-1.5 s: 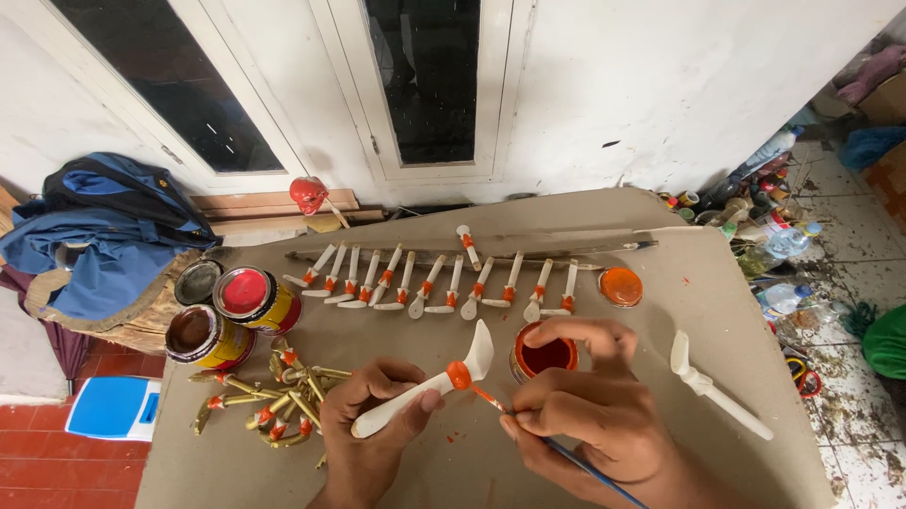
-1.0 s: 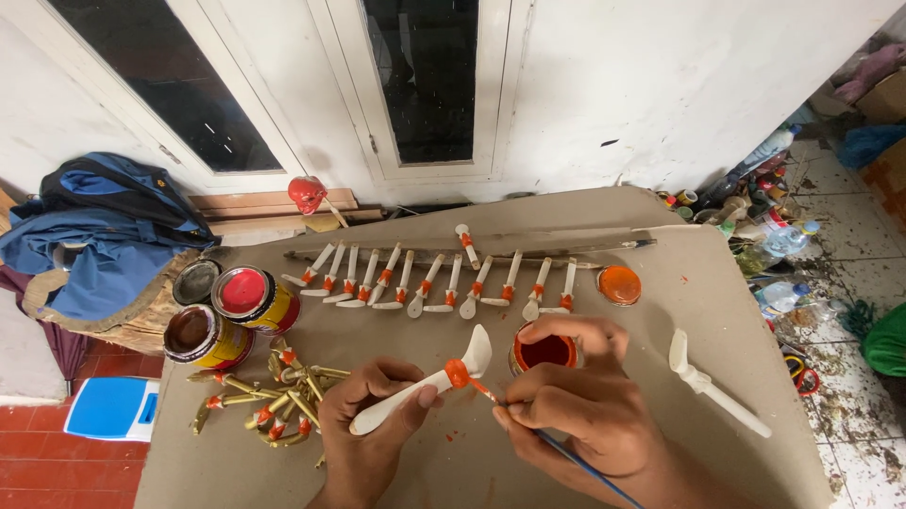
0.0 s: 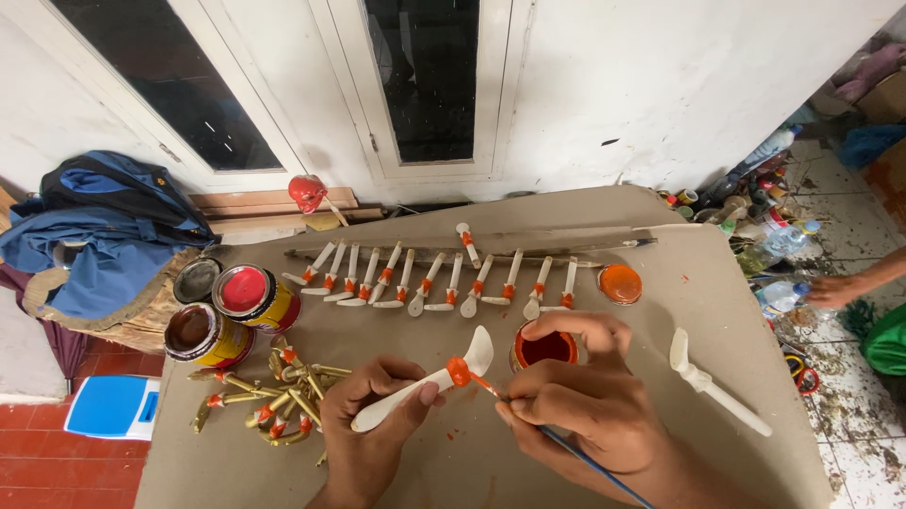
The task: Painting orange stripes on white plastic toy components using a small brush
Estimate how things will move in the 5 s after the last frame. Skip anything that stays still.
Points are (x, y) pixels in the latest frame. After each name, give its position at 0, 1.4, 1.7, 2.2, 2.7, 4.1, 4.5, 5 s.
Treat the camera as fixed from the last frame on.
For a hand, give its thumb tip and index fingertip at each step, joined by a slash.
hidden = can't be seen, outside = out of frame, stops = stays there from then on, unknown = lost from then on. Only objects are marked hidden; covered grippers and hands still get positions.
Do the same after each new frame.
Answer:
white toy arm with orange band: (430, 383) (429, 382) (430, 382) (431, 382) (432, 382) (431, 360) (436, 366) (437, 369)
small blue paintbrush: (563, 444) (559, 448) (558, 448) (561, 446) (561, 441) (656, 378) (607, 334) (585, 332)
left hand: (433, 392)/(416, 410) (434, 391)/(416, 408) (434, 391)/(415, 409) (435, 391)/(414, 410) (438, 392)/(413, 412) (432, 380)/(416, 361) (437, 383)/(421, 364) (438, 384)/(427, 369)
right hand: (501, 399)/(534, 423) (503, 408)/(531, 424) (503, 409)/(533, 423) (504, 403)/(537, 422) (505, 398)/(534, 419) (582, 383)/(593, 370) (565, 347)/(576, 345) (548, 338)/(560, 339)

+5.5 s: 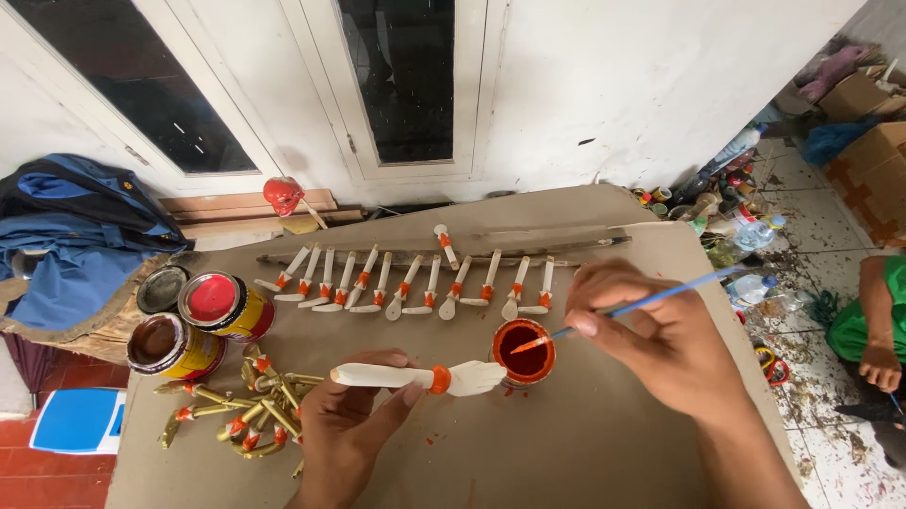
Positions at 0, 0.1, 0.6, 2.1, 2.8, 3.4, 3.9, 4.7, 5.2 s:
white toy arm with orange band: (418, 378) (422, 380) (426, 399) stops
small blue paintbrush: (619, 311) (607, 342) (569, 404) (559, 398) (561, 394) (556, 396) (556, 397) (562, 398) (556, 403)
left hand: (417, 394)/(407, 375) (418, 396)/(410, 370) (424, 390)/(432, 373) stops
right hand: (576, 328)/(568, 327) (566, 355)/(549, 355) (488, 423)/(518, 417) (478, 415)/(514, 413) (482, 410)/(516, 412) (477, 411)/(508, 414) (475, 414)/(507, 415) (478, 412)/(512, 416) (473, 419)/(508, 420)

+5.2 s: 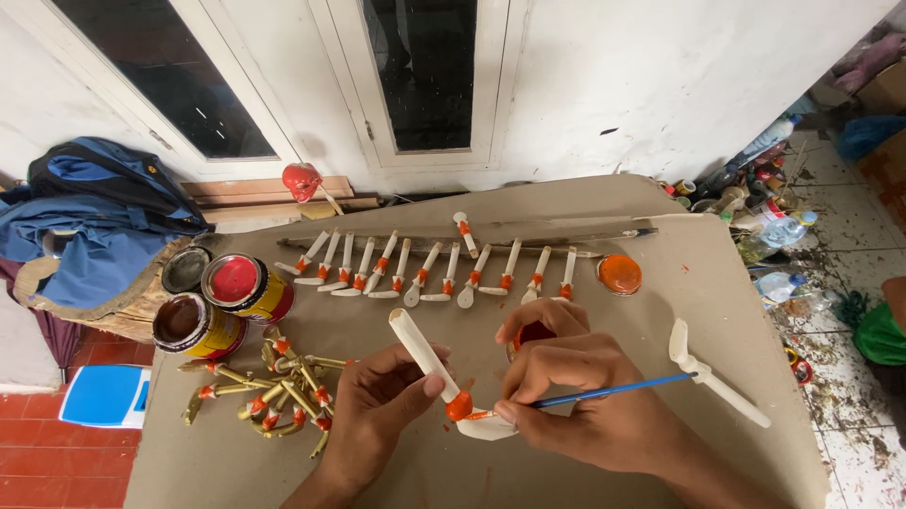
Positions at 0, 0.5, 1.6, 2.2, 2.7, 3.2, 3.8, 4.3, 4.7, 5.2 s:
small blue paintbrush: (580, 396) (587, 388) (585, 383) (588, 379) (589, 381) (594, 391) (589, 387) (584, 387) (585, 384) (584, 394)
right hand: (494, 409)/(531, 411) (499, 402)/(532, 407) (502, 397)/(531, 402) (508, 388)/(539, 398) (504, 395)/(537, 403) (505, 401)/(536, 407) (503, 397)/(530, 405) (499, 395)/(530, 404) (500, 394)/(532, 402) (496, 401)/(530, 409)

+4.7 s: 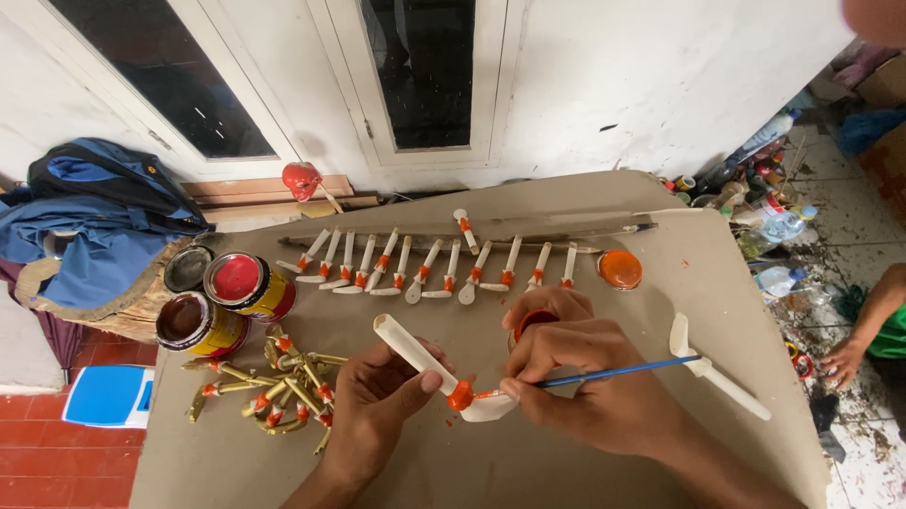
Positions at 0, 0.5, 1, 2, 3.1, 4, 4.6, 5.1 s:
white toy arm with orange band: (443, 379) (441, 379) (440, 382) (444, 378) (439, 378) (441, 376) (424, 372) (424, 379)
small blue paintbrush: (586, 376) (586, 387) (587, 386) (594, 388) (582, 385) (583, 382) (589, 404) (587, 413)
left hand: (441, 374)/(444, 362) (440, 375)/(443, 364) (441, 377)/(442, 363) (445, 374)/(442, 364) (445, 373)/(441, 365) (441, 372)/(444, 357) (446, 382)/(421, 372) (453, 399)/(419, 383)

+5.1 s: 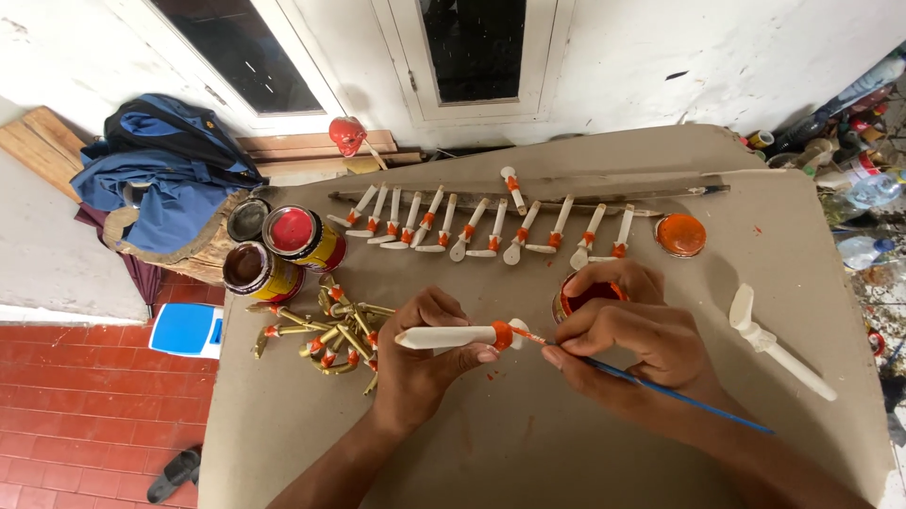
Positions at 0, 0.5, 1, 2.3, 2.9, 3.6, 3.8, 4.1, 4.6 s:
white toy arm with orange band: (469, 335) (468, 333) (469, 334) (487, 329) (479, 327) (481, 330) (483, 329) (493, 331) (497, 332)
small blue paintbrush: (636, 380) (635, 385) (635, 386) (641, 401) (720, 288) (618, 273) (684, 247) (714, 273) (668, 380)
left hand: (497, 356)/(463, 338) (496, 354)/(462, 337) (496, 354)/(459, 338) (494, 346)/(481, 333) (486, 343)/(478, 325) (486, 343)/(476, 318) (484, 342)/(470, 319) (489, 345)/(474, 325) (495, 350)/(485, 327)
right hand: (549, 352)/(578, 361) (542, 351)/(576, 365) (543, 351)/(581, 365) (550, 361)/(590, 376) (674, 306)/(677, 276) (593, 301)/(605, 292) (629, 279)/(629, 267) (663, 298)/(660, 287) (565, 369)/(597, 368)

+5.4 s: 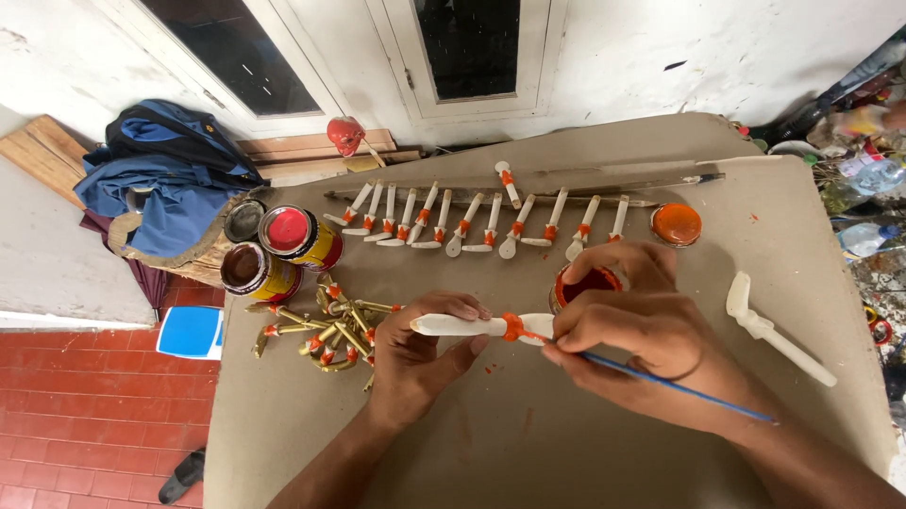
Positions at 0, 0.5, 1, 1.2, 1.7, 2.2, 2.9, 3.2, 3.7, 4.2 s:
white toy arm with orange band: (488, 327) (488, 327) (488, 326) (487, 327) (480, 327) (469, 328) (462, 327) stops
small blue paintbrush: (644, 376) (632, 409) (628, 420) (624, 420) (622, 416) (620, 426) (600, 429) (599, 426) (618, 408) (616, 413)
left hand: (486, 342)/(474, 321) (486, 343)/(473, 322) (485, 342)/(472, 321) (484, 342)/(470, 320) (479, 342)/(454, 331) (474, 338)/(439, 335) (469, 327)/(432, 333) (467, 326)/(422, 336) stops
right hand: (545, 347)/(575, 354) (538, 352)/(570, 367) (539, 355)/(574, 375) (539, 356)/(580, 384) (535, 351)/(572, 373) (533, 370)/(574, 388) (524, 377)/(564, 397) (522, 370)/(562, 391) (530, 351)/(571, 373) (532, 357)/(576, 380)

